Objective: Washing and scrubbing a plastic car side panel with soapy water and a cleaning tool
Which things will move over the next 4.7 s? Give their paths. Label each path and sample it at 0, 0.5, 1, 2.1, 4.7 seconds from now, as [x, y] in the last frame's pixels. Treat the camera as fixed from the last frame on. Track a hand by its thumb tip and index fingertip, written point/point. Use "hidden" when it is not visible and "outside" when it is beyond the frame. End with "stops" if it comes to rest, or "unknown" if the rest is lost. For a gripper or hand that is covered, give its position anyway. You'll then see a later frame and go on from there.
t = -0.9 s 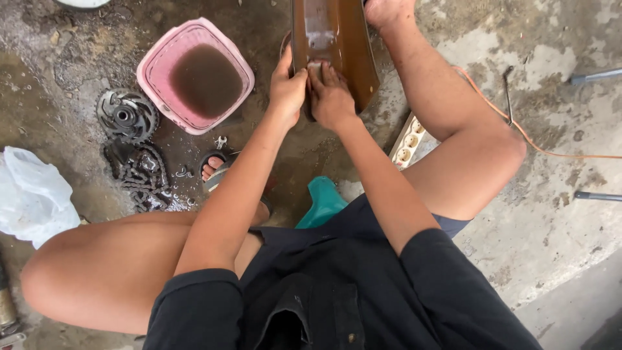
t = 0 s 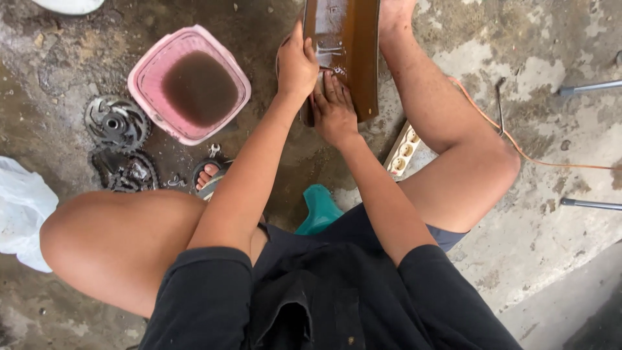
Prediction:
brown plastic side panel: [344, 52] [343, 55] [344, 62] [348, 73] [350, 74]
small grey scrubbing pad: [325, 79] [325, 79] [325, 80] [325, 113] [326, 86]
left hand: [307, 38]/[300, 14] [306, 41]/[299, 13] [307, 42]/[301, 12] [310, 47]/[306, 34] [294, 61]/[294, 72]
right hand: [313, 103]/[314, 79] [312, 111]/[313, 88] [311, 102]/[315, 77] [313, 131]/[316, 109] [314, 115]/[314, 88]

